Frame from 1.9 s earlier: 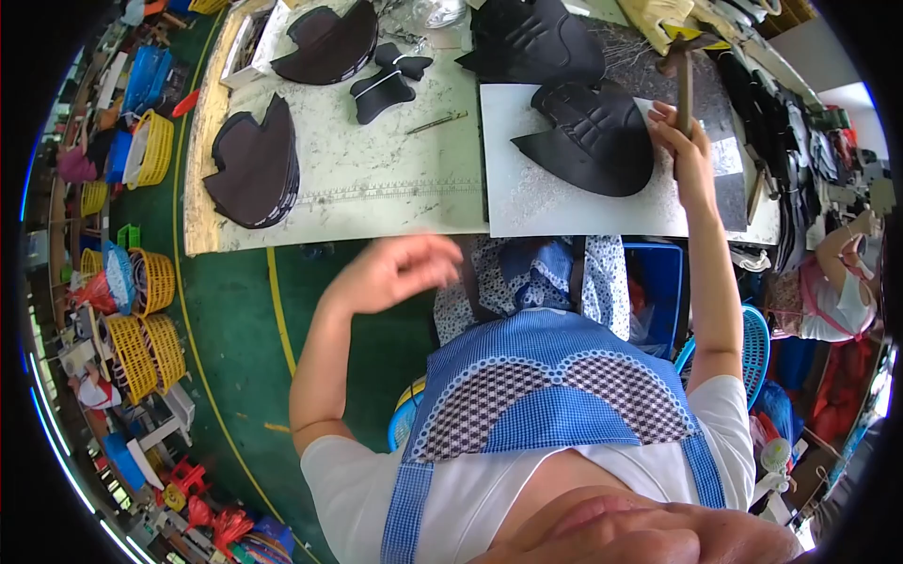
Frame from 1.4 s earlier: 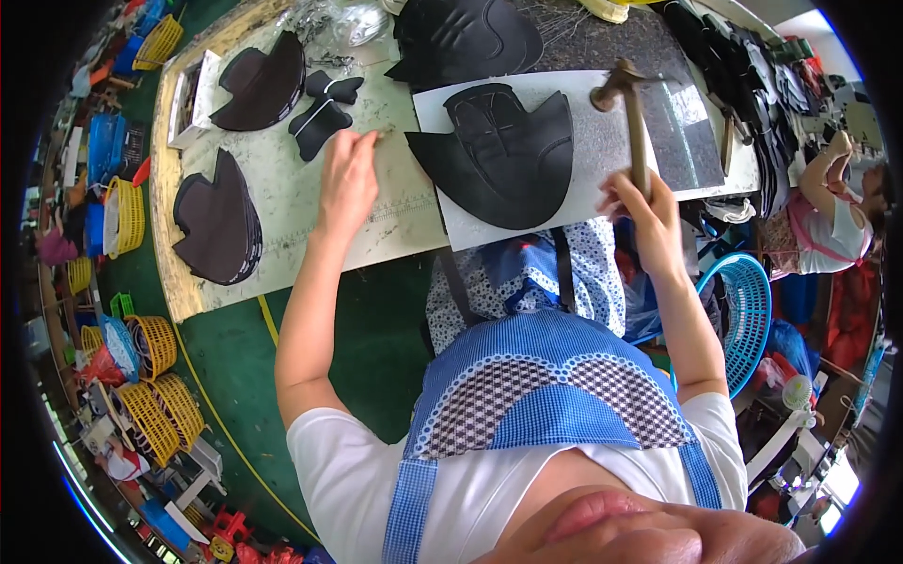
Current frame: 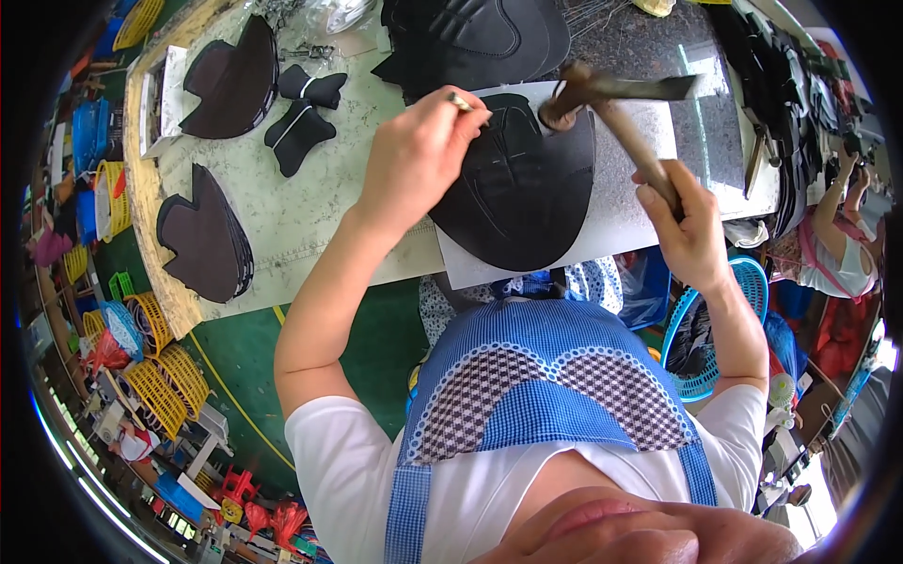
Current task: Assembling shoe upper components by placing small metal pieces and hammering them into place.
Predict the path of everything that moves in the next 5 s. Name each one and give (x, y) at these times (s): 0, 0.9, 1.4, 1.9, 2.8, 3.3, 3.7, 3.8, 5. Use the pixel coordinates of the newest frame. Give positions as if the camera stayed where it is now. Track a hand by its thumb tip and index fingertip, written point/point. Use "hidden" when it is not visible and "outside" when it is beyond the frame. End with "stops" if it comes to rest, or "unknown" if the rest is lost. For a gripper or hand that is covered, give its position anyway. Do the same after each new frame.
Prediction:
wooden-handled hammer: (621, 130) (674, 108) (650, 105) (723, 120) (584, 122) (538, 42) (556, 46) (560, 44) (597, 137)
slim metal punch: (467, 109) (473, 101) (442, 92) (478, 97) (492, 157) (499, 187) (492, 170) (491, 164) (453, 104)
left hand: (486, 114)/(474, 116) (491, 111)/(478, 112) (454, 83)/(457, 94) (496, 107)/(480, 101) (507, 108)/(481, 102) (482, 180)/(475, 175) (481, 172)/(469, 170) (480, 169)/(466, 169) (456, 96)/(460, 107)
right hand: (644, 195)/(647, 188) (660, 179)/(665, 182) (643, 170)/(648, 182) (645, 185)/(652, 165) (598, 181)/(614, 175) (537, 132)/(558, 129) (546, 135)/(559, 123) (542, 132)/(557, 122) (618, 195)/(630, 201)

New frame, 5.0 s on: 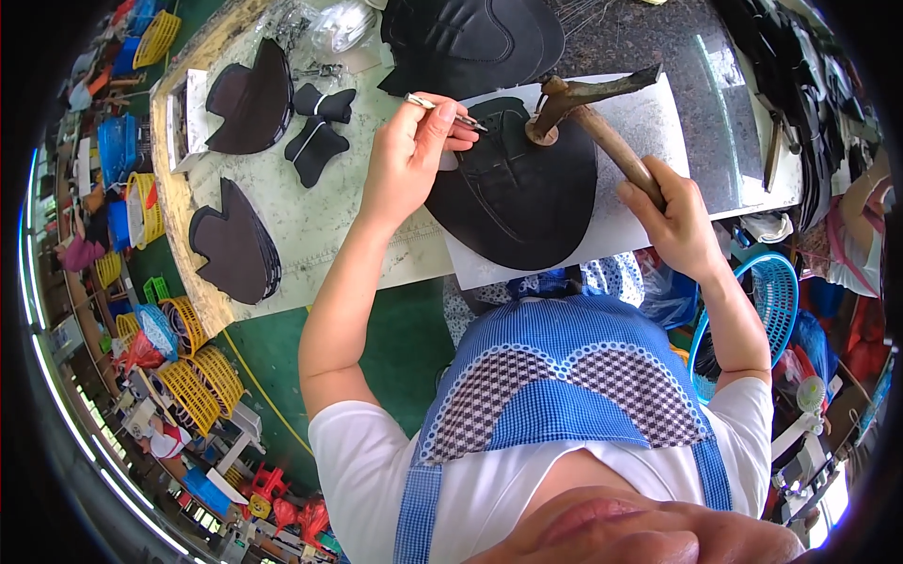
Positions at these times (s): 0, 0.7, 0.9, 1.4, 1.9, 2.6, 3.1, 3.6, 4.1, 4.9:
wooden-handled hammer: (600, 133) (717, 118) (594, 100) (604, 59) (783, 116) (704, 131) (623, 149) (701, 138) (664, 112) (673, 102)
slim metal punch: (446, 113) (491, 117) (416, 103) (520, 253) (490, 13) (484, 63) (478, 109) (525, 120) (488, 104) (475, 97)
black leather shoe upper: (515, 185) (515, 185) (515, 185) (576, 206) (694, 145) (689, 151) stops
black leather shoe upper: (470, 39) (470, 39) (470, 39) (470, 39) (491, 22) (545, 187) stops
left hand: (453, 104)/(460, 113) (496, 127)/(484, 122) (460, 121)/(454, 126) (528, 219)/(511, 224) (526, 69)/(467, 20) (500, 173)/(494, 174) (485, 100)/(492, 111) (533, 128)/(518, 121) (500, 97)/(501, 104) (486, 90)/(488, 100)
right hand: (624, 191)/(638, 196) (632, 189)/(646, 181) (607, 174)/(628, 176) (590, 175)/(603, 151) (747, 147)/(749, 139) (707, 200)/(702, 206) (643, 201)/(658, 198) (656, 200)/(666, 185) (665, 175)/(670, 184) (668, 172)/(673, 182)

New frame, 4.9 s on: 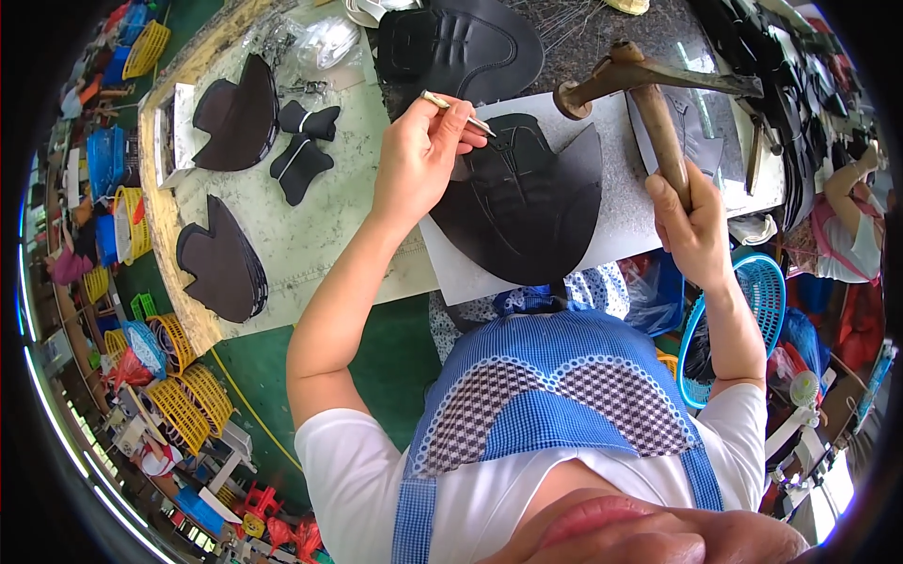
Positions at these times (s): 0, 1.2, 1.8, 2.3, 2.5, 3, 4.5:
wooden-handled hammer: (653, 113) (588, 138) (645, 70) (753, 125) (744, 118) (635, 139) (655, 120)
slim metal punch: (459, 114) hidden (460, 175) (487, 38) (434, 5) hidden (477, 113)
black leather shoe upper: (523, 197) (523, 197) (578, 184) (696, 155) stops
black leather shoe upper: (457, 51) (457, 51) (457, 51) (468, 34) (472, 48) (529, 198) (529, 198)
left hand: (468, 107)/(471, 117) (521, 135)/(499, 131) (479, 180)/(468, 179) (501, 84)/(472, 19) (455, 37)/(423, 37) (451, 164)/(445, 164) (490, 108)/(491, 117)
right hand: (649, 183)/(654, 192) (617, 192)/(634, 194) (627, 162)/(653, 151) (730, 167)/(729, 161) (722, 166)/(716, 160) (651, 204)/(661, 207) (651, 183)/(655, 189)

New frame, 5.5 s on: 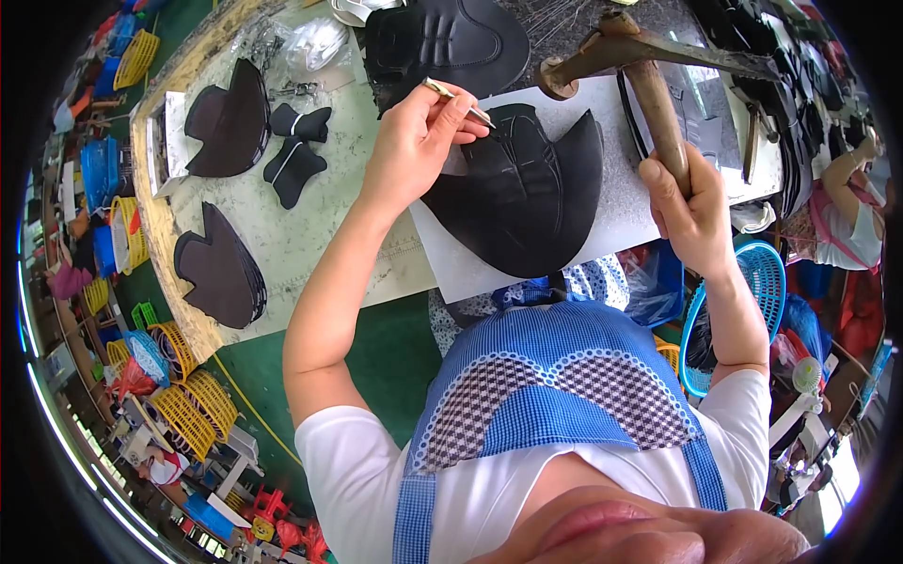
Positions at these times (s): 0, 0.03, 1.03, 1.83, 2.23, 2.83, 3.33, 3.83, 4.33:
wooden-handled hammer: (650, 96) (654, 93) (785, 157) (767, 97) (766, 122) (662, 115) (588, 150) (740, 148) (646, 103)
slim metal punch: (460, 103) (459, 103) (489, 105) (451, 32) (473, 35) (483, 246) (456, 112) (487, 119) (464, 106)
black leather shoe upper: (523, 192) (523, 192) (523, 192) (668, 137) (681, 135) stops
black leather shoe upper: (446, 45) (446, 45) (446, 45) (446, 45) (446, 33) (519, 187) stops
left hand: (469, 95)/(474, 107) (471, 97)/(474, 107) (504, 114)/(487, 114) (495, 74)/(462, 25) (486, 81)/(455, 46) (482, 240)/(475, 234) (465, 105)/(471, 115) (498, 129)/(487, 127) (476, 99)/(478, 109)
right hand: (642, 168)/(648, 176) (646, 167)/(650, 175) (671, 194)/(676, 192) (733, 130)/(747, 147) (735, 155)/(734, 151) (663, 183)/(666, 191) (610, 197)/(630, 194) (640, 196)/(647, 184) (643, 168)/(650, 175)

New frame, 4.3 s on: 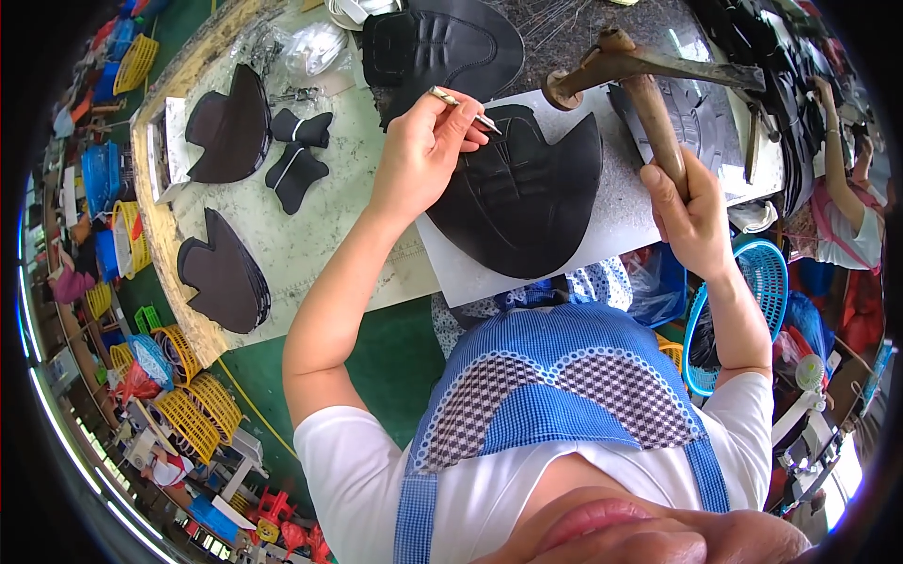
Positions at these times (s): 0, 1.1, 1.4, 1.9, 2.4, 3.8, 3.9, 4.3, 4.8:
wooden-handled hammer: (648, 106) (747, 152) (638, 87) (732, 97) (513, 84) (763, 108) (758, 108) (627, 142) (613, 154)
slim metal punch: (466, 110) (479, 110) (458, 102) (474, 101) (448, 154) hidden hidden hidden (477, 102)
black leather shoe upper: (523, 192) (523, 192) (523, 192) (523, 192) (521, 206) (711, 114) stops
black leather shoe upper: (442, 51) (442, 51) (442, 51) (442, 51) (442, 51) (454, 50) (453, 47) (538, 183) (538, 183)
left hand: (477, 103)/(479, 113) (491, 118)/(482, 117) (463, 92)/(466, 104) (494, 110)/(485, 110) (461, 153)/(470, 141) (440, 29)/(401, 47) (414, 34)/(380, 69) (496, 179)/(489, 181) (486, 95)/(490, 107)
right hand: (645, 172)/(652, 178) (645, 193)/(652, 187) (628, 161)/(631, 163) (650, 163)/(652, 166) (534, 159)/(558, 153) (736, 153)/(731, 139) (730, 157)/(725, 148) (650, 199)/(664, 198) (632, 198)/(650, 197)

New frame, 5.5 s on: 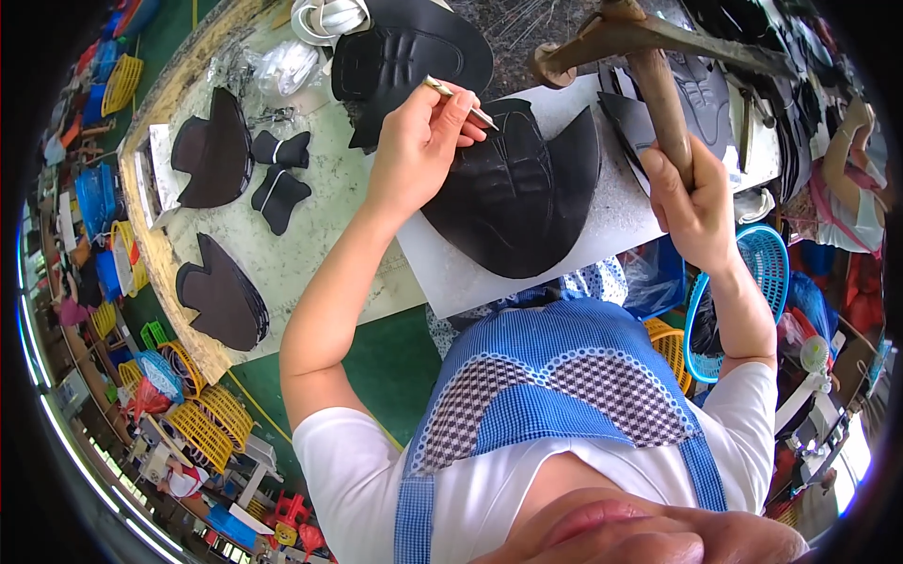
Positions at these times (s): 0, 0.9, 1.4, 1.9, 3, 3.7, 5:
wooden-handled hammer: (656, 90) (641, 99) (588, 119) (667, 89) (728, 57) (690, 110) (636, 87)
slim metal punch: (461, 103) (451, 98) (466, 87) (464, 92) (432, 39) (500, 292) (439, 120)
black leather shoe upper: (518, 189) (518, 189) (518, 189) (518, 189) (673, 120) (675, 137) (675, 137)
black leather shoe upper: (412, 65) (412, 65) (412, 65) (412, 65) (423, 48) (503, 196) (503, 196)
left hand: (470, 93)/(474, 103) (462, 90)/(465, 100) (492, 105)/(484, 105) (481, 92)/(477, 99) (469, 85)/(415, 42) (495, 275)/(491, 267) (449, 111)/(456, 121)
right hand: (641, 162)/(644, 160) (638, 165)/(640, 162) (604, 173)/(630, 176) (653, 164)/(654, 161) (716, 101)/(729, 103) (681, 178)/(679, 175) (625, 162)/(632, 166)

